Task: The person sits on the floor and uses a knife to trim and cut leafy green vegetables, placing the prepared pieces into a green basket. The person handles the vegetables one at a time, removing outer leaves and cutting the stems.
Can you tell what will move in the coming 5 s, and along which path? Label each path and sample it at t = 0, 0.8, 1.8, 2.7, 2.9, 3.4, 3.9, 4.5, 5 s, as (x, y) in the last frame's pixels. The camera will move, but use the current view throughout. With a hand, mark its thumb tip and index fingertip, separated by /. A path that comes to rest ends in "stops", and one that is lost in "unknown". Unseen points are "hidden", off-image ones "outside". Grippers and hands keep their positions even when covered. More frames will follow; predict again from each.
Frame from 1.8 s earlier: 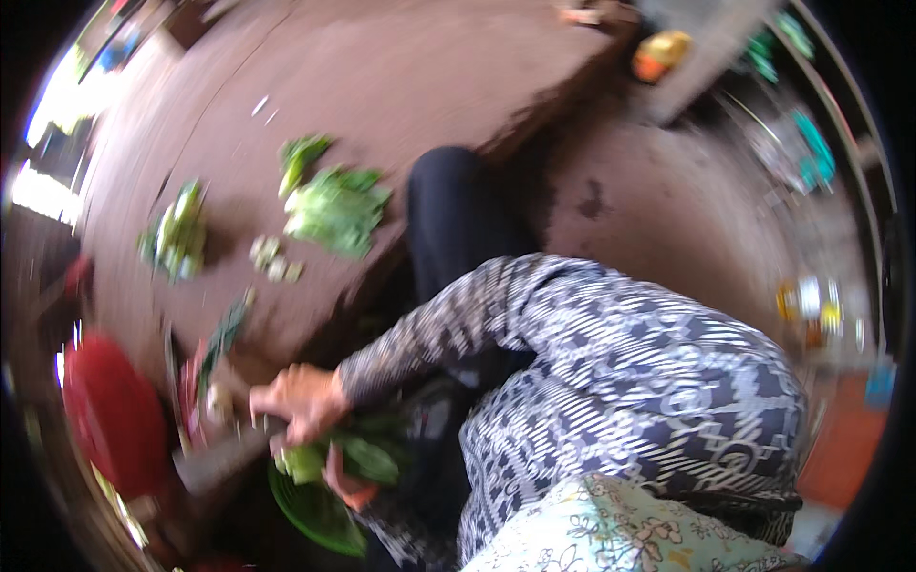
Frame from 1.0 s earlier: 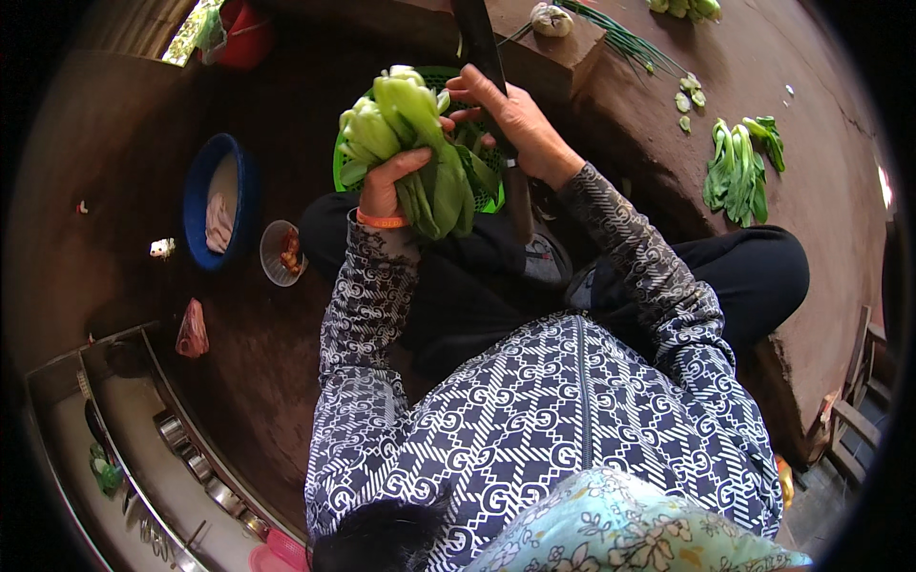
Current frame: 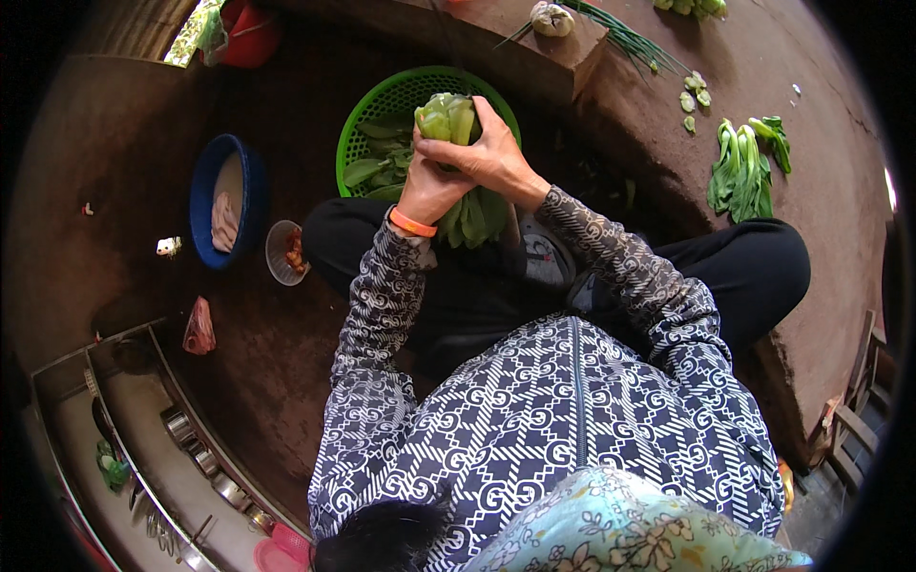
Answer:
large dark-bladed knife: hidden (464, 113) (430, 151) (551, 109) (629, 118) (707, 162) (667, 162) (528, 124) (498, 109)
thick bunch of bok choy: (455, 160) (385, 126) (404, 134) (380, 156) hidden hidden hidden hidden hidden
pale green bok choy stem cluster: hidden hidden hidden hidden hidden (428, 129) (388, 117) (446, 118) (413, 98)
left hand: (481, 172)/(450, 115) (390, 142)/(371, 135) (405, 158)/(394, 152) (400, 137)/(389, 95) (428, 117)/(422, 103) (427, 137)/(416, 128) (383, 109)/(386, 97) (434, 103)/(450, 90) (399, 84)/(423, 85)
right hand: (421, 152)/(448, 110) (465, 114)/(446, 120) (412, 121)/(409, 163) (537, 65)/(527, 98) (627, 67)/(593, 95) (728, 126)/(678, 129) (685, 128)/(633, 134) (502, 142)/(490, 125) (461, 112)/(457, 104)

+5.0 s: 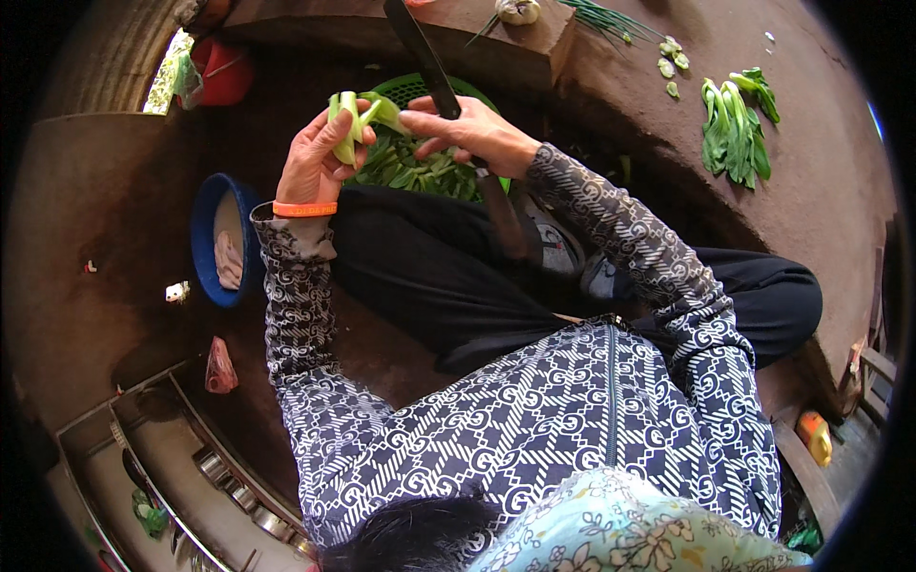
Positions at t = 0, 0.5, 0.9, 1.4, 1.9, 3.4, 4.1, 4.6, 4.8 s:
large dark-bladed knife: (451, 112) (459, 109) (454, 98) (440, 111) (465, 120) (684, 149) (607, 153) (577, 134) (505, 127)
pale green bok choy stem cluster: (358, 120) (366, 115) (344, 122) (382, 116) (382, 117) hidden hidden hidden hidden
pale green bok choy stem piece: hidden hidden hidden hidden hidden hidden (526, 155) (464, 130) (383, 120)
left hand: (336, 110)/(365, 104) (362, 111)/(370, 101) (362, 110)/(353, 107) (371, 115)/(384, 110) (367, 118)/(380, 113) (430, 149)/(440, 140) (528, 173)/(532, 150) (472, 138)/(469, 125) (388, 131)/(375, 114)
right hand: (409, 124)/(409, 115) (420, 112)/(411, 112) (417, 120)/(417, 114) (396, 137)/(411, 119) (430, 130)/(437, 131) (658, 168)/(646, 158) (560, 170)/(565, 137) (537, 137)/(537, 138) (475, 137)/(477, 139)

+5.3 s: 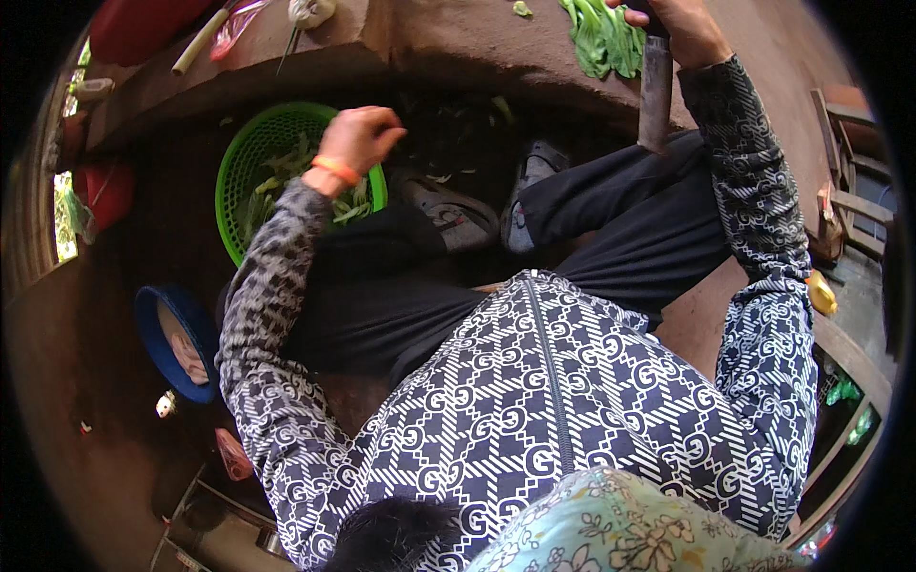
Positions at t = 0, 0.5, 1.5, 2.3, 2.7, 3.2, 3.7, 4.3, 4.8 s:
large dark-bladed knife: (657, 29) outside outside outside (426, 22) outside (458, 12) (270, 107) (267, 120)
large head of bok choy: (615, 31) (615, 31) outside (402, 85) (411, 99) (423, 90) (280, 130) (296, 167) (295, 157)
left hand: (401, 134)/(394, 130) (464, 108)/(449, 110) (362, 57)/(375, 44) (434, 39)/(440, 34) (446, 47)/(450, 32) (476, 94)/(458, 54) (294, 112)/(276, 75) (309, 145)/(310, 127) (311, 143)/(321, 107)
right hand: outside outside outside (464, 11)/outside (448, 56)/outside outside outside (263, 120)/(200, 77) (249, 117)/(197, 69)

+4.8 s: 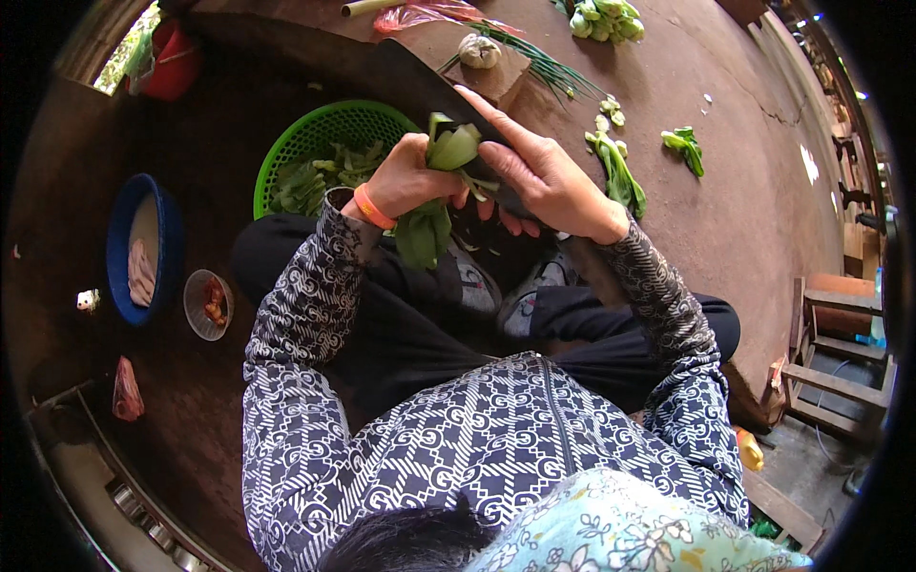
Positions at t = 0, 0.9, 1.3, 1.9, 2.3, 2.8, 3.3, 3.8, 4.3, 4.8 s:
large dark-bladed knife: (490, 154) (509, 136) (510, 134) (507, 126) (469, 128) (457, 131) (452, 123) (448, 152) (493, 114) (412, 160)
large head of bok choy: (435, 183) (441, 182) (444, 178) (432, 130) (416, 130) (403, 126) (394, 130) (399, 133) (380, 124) (383, 127)
left hand: (461, 183)/(481, 168) (459, 180)/(490, 157) (471, 176)/(478, 155) (447, 129)/(437, 113) (432, 126)/(419, 109) (413, 124)/(398, 107) (418, 143)/(422, 128) (409, 149)/(412, 128) (402, 133)/(397, 121) (392, 142)/(377, 132)
right hand: (490, 145)/(470, 83) (515, 122)/(491, 74) (509, 123)/(487, 78) (512, 88)/(500, 35) (452, 106)/(433, 68) (434, 87)/(421, 108) (433, 71)/(421, 103) (429, 98)/(408, 115) (480, 59)/(434, 76) (404, 157)/(403, 144)

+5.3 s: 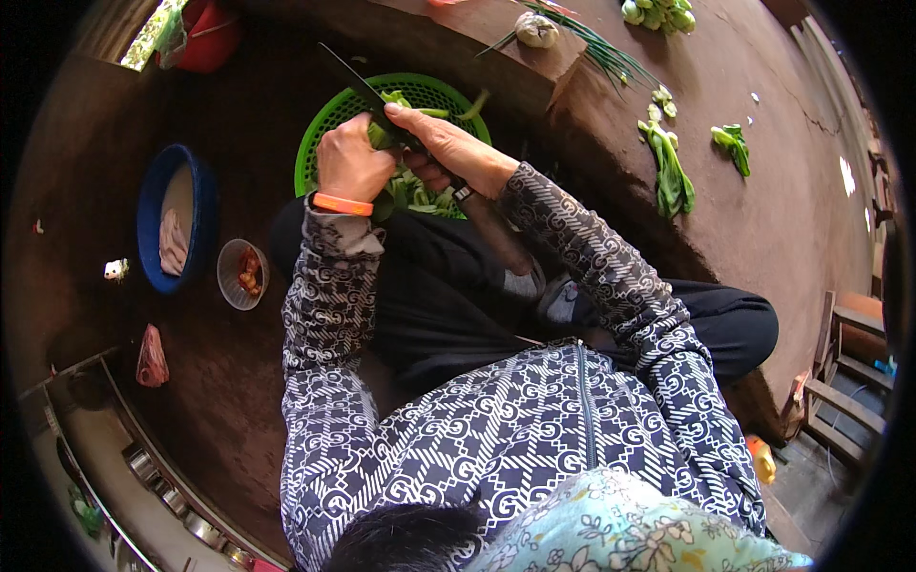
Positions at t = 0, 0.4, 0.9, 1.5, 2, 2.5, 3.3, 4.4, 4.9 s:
large dark-bladed knife: (418, 143) (440, 135) (702, 168) (729, 192) (666, 156) (735, 122) (666, 160) (616, 183) (629, 158)
large head of bok choy: (381, 132) (344, 134) (288, 146) stops
slender bok choy: (668, 169) (668, 169) (668, 169) (668, 169) (647, 166) (740, 159) (595, 184) (541, 186) (581, 196)
small bok choy: (731, 146) (731, 146) (731, 146) (731, 146) (731, 146) (809, 171) (727, 164) (608, 144) (85, 371)
single green stalk piece: (474, 106) (474, 106) (474, 106) (474, 106) (461, 112) (449, 118) hidden hidden hidden
left hand: (396, 142)/(383, 128) (372, 123)/(358, 115) (411, 163)/(423, 129) (456, 136)/(453, 125) (465, 147)/(457, 140) (439, 126)/(430, 120) (602, 146)/(618, 157) (585, 200)/(587, 171) (609, 223)/(602, 194)
right hand: (393, 107)/(383, 141) (411, 108)/(410, 124) (710, 121)/(653, 122) (748, 140)/(696, 125) (651, 149)/(674, 136) (733, 132)/(741, 115) (640, 166)/(627, 140) (612, 189)/(596, 118) (635, 183)/(610, 126)

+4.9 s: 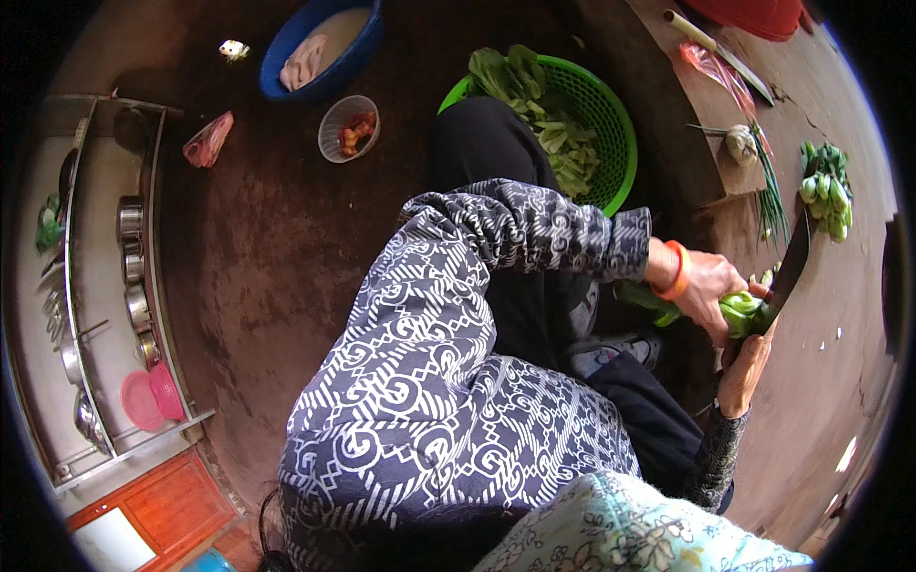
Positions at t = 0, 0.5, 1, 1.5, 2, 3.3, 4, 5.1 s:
large dark-bladed knife: (766, 317) (784, 317) (804, 338) (759, 302) (770, 293) (717, 173) (748, 179) (736, 182)
slender bok choy: (716, 310) (711, 342) (727, 288) (715, 301) (716, 242) (637, 145) (657, 136) (650, 139)
small bok choy: (736, 303) (730, 346) (745, 263) (737, 285) (733, 223) (660, 143) (686, 121) (674, 129)
left hand: (723, 345)/(728, 320) (708, 375)/(729, 347) (731, 318)/(751, 264) (707, 332)/(747, 270) (696, 245)/(706, 227) (649, 167)/(667, 177) (657, 160)/(672, 170) (655, 150)/(663, 133)
right hand: (763, 339)/(766, 284) (802, 316)/(778, 298) (815, 310)/(820, 307) (738, 302)/(738, 287) (764, 294)/(762, 255) (712, 176)/(741, 119) (733, 171)/(767, 124) (736, 186)/(760, 135)

